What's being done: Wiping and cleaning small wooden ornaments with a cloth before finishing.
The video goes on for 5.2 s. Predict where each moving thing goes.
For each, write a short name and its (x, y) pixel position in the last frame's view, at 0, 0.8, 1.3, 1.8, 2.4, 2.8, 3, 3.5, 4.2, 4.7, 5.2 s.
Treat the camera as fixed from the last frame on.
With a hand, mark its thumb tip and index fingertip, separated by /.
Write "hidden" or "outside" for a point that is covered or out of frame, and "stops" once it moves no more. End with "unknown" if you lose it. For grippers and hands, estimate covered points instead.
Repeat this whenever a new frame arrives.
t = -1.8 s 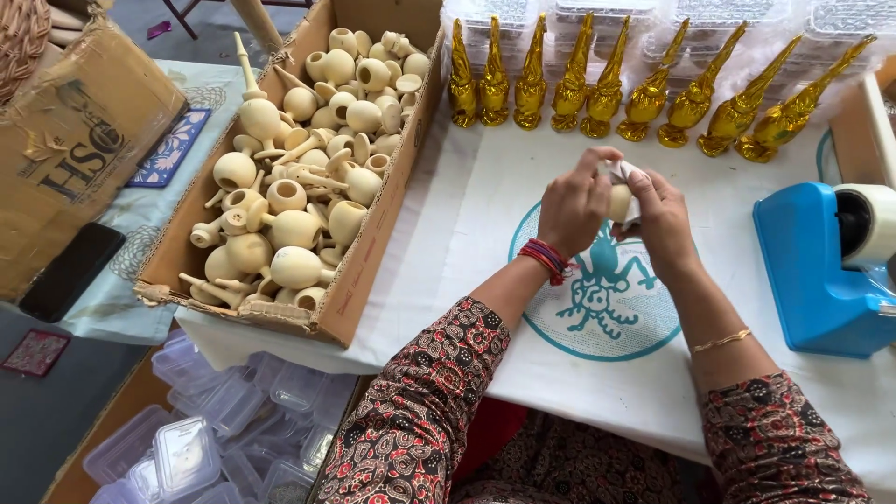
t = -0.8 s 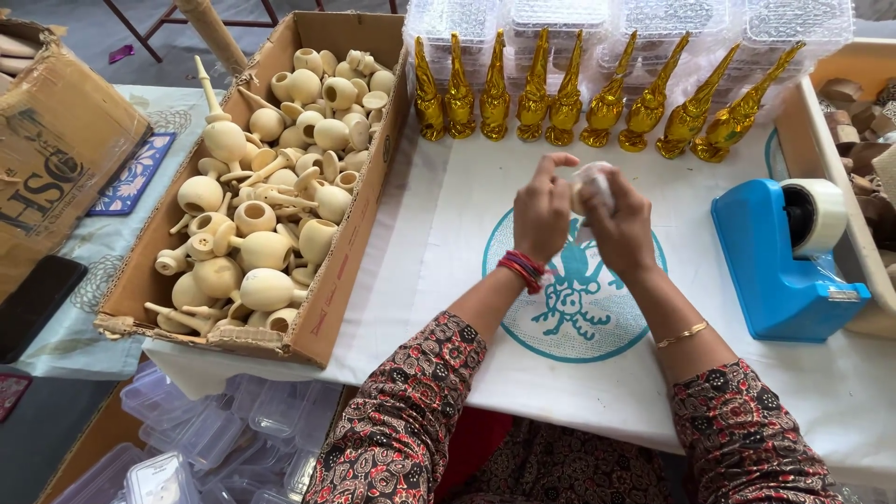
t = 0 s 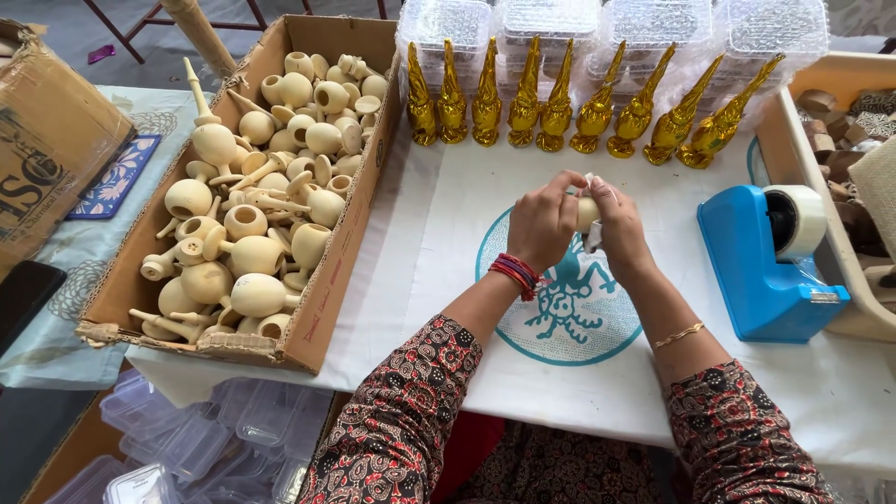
small wooden goblet-shaped ornament: (585, 211) (561, 203) (569, 211) (606, 199) (544, 179) (560, 193) (556, 193) (568, 192) (572, 195) (576, 186) (590, 204)
small white cloth: (595, 210) (577, 205) (589, 190) (629, 186) (608, 177) (584, 189) (567, 193) (594, 176) (601, 182) (608, 176) (613, 188)
left hand: (567, 194)/(581, 183) (550, 188)/(572, 188) (541, 183)/(565, 177) (612, 225)/(604, 175) (562, 164)/(553, 165) (556, 170)/(563, 171) (549, 169)/(557, 176) (564, 170)/(575, 178) (587, 183)/(576, 186) (595, 191)/(586, 171) (590, 185)/(597, 182)
right hand: (598, 180)/(577, 195) (571, 192)/(577, 186) (584, 182)/(569, 194) (646, 166)/(610, 176) (615, 172)/(602, 178) (579, 201)/(593, 186) (562, 208)/(575, 196) (597, 180)/(596, 176) (602, 175)/(605, 169) (605, 169)/(611, 167) (603, 177)/(609, 172)

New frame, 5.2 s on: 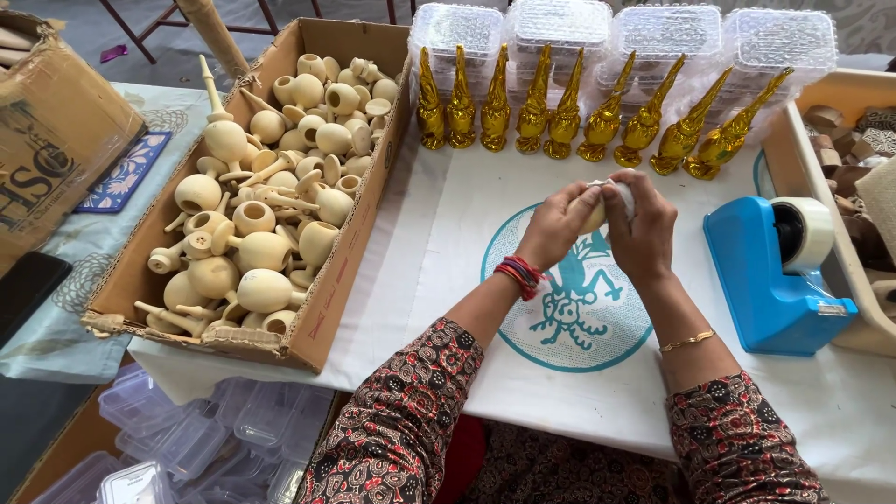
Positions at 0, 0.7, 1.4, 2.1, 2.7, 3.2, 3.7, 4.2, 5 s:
small wooden goblet-shaped ornament: (595, 210) (600, 201) (594, 198) (589, 214) (603, 208) (624, 191) (583, 174) (559, 190) (558, 199)
small white cloth: (617, 195) (628, 192) (626, 187) (617, 197) (627, 199) (616, 228) (625, 189) (588, 193) (580, 202)
left hand: (595, 191)/(601, 188) (616, 210)/(606, 174) (613, 208)/(591, 175) (595, 192)/(594, 197) (616, 226)/(613, 180) (625, 222)/(613, 169) (575, 180)/(579, 173) (533, 179)/(547, 178) (520, 157)/(541, 161)
right hand: (608, 184)/(614, 179) (621, 174)/(614, 178) (625, 175)/(617, 179) (608, 191)/(616, 177) (625, 180)/(615, 182) (635, 184)/(612, 195) (618, 171)/(618, 179) (579, 198)/(584, 184) (560, 210)/(559, 203)

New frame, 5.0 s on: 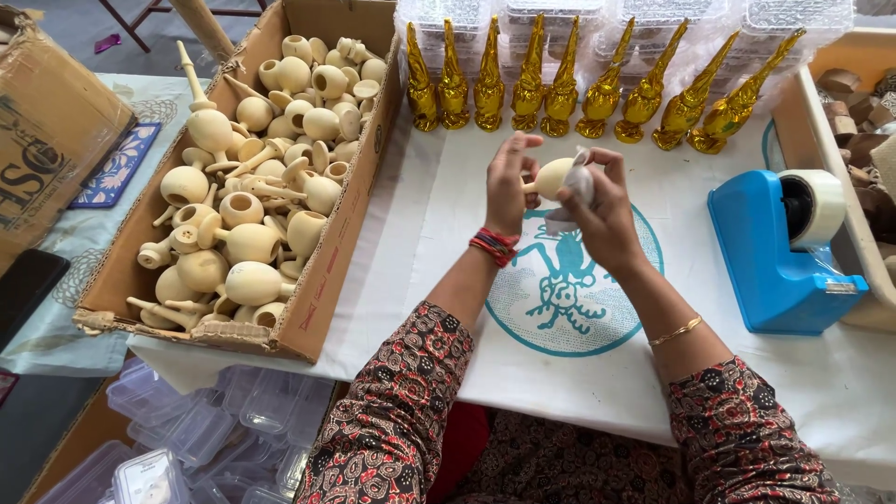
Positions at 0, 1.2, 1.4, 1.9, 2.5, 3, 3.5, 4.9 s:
small wooden goblet-shaped ornament: (556, 179) (571, 167) (579, 172) (563, 174) (569, 173) (571, 172) (571, 168) (593, 172)
small white cloth: (578, 182) (592, 177) (601, 172) (584, 179) (592, 174) (591, 176) (593, 173) (618, 160)
left hand: (516, 137)/(539, 140) (555, 147)/(551, 169) (561, 155)/(556, 151) (534, 138)/(545, 152) (548, 139)/(553, 145) (541, 142)/(559, 146) (550, 150)/(555, 153) (571, 165)/(568, 168)
right hand: (557, 191)/(557, 184) (575, 174)/(580, 175) (604, 161)/(583, 167) (563, 181)/(571, 172) (571, 179)/(578, 175) (570, 177)/(585, 169) (574, 178)/(587, 176) (606, 163)/(597, 171)

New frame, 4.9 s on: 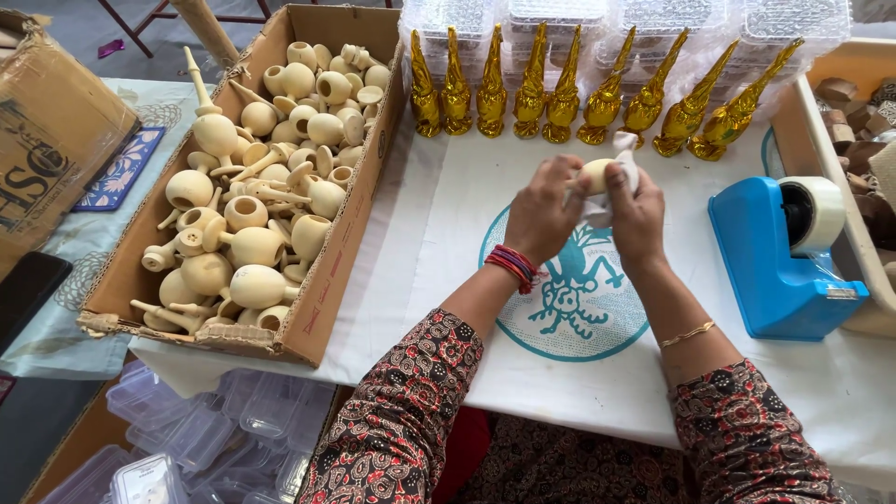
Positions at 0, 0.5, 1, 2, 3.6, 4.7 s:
small wooden goblet-shaped ornament: (596, 176) (577, 185) (569, 186) (578, 180) (569, 188) (574, 179)
small white cloth: (622, 165) (599, 182) (590, 184) (601, 174) (585, 174) (593, 166)
left hand: (575, 170)/(571, 172) (549, 159)/(566, 184) (541, 155)/(569, 181) (565, 166)/(566, 170) unknown
right hand: (609, 168)/(600, 175) (579, 184)/(586, 180) (568, 189)/(577, 179) (585, 181)/(589, 181) (562, 181)/(578, 179) (596, 175)/(604, 137)

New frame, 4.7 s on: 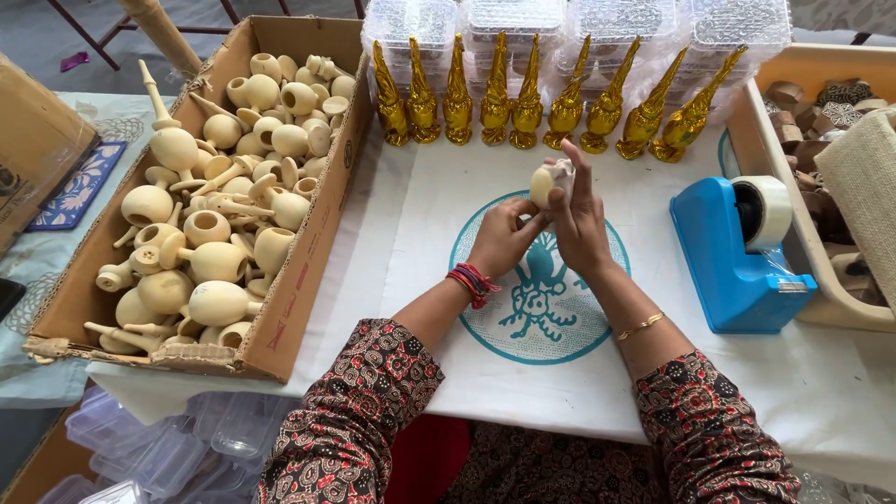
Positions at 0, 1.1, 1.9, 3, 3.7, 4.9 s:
small wooden goblet-shaped ornament: (545, 186) (528, 205) hidden (521, 212) (506, 190) (510, 197)
small white cloth: (561, 174) (530, 200) (521, 193) (530, 205) (507, 192) (521, 192)
left hand: (553, 217)/(544, 211) (522, 191)/(536, 184) (508, 185)/(512, 182) (526, 196)/(512, 177) (488, 169)/(498, 165) (507, 176)/(512, 188)
right hand: (564, 182)/(570, 146) (533, 199)/(526, 167) (523, 230)/(529, 183) (539, 234)/(534, 211) (508, 231)/(503, 183) (523, 215)/(525, 170)

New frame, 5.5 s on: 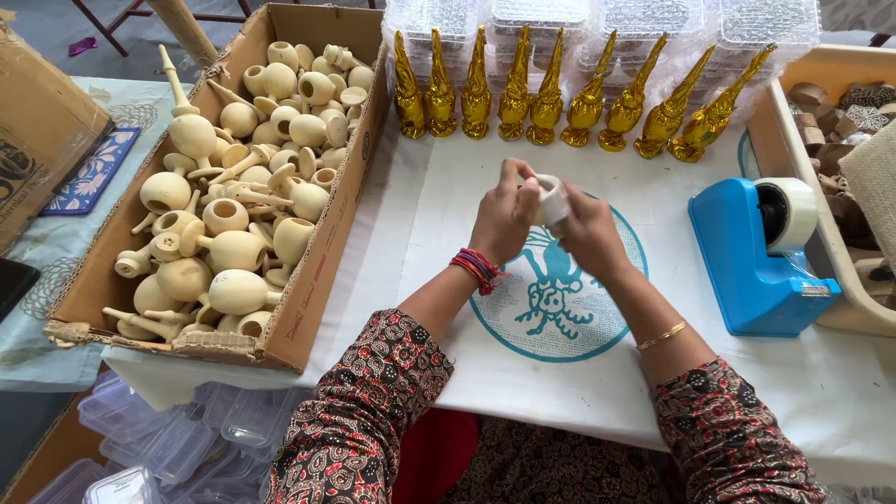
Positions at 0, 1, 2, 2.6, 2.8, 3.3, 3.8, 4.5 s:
small wooden goblet-shaped ornament: (542, 197) (538, 199) (524, 208) (531, 207) (539, 201) (535, 202) (527, 205) (532, 210)
small white cloth: (553, 203) (543, 208) (531, 208) (542, 198) (549, 201) (546, 200) (537, 200) (540, 214)
left hand: (530, 177)/(527, 176) (522, 167)/(531, 156) (513, 162)/(514, 153) (520, 163)/(526, 157) (537, 174)/(532, 151) (525, 166)/(527, 151) (511, 161)/(526, 152) (529, 174)/(527, 142)
right hand: (550, 204)/(539, 185) (537, 220)/(532, 186) (533, 228)/(526, 175) (544, 222)/(532, 177) (552, 211)/(542, 187) (542, 216)/(534, 177) (539, 221)/(526, 175) (539, 222)/(531, 178)

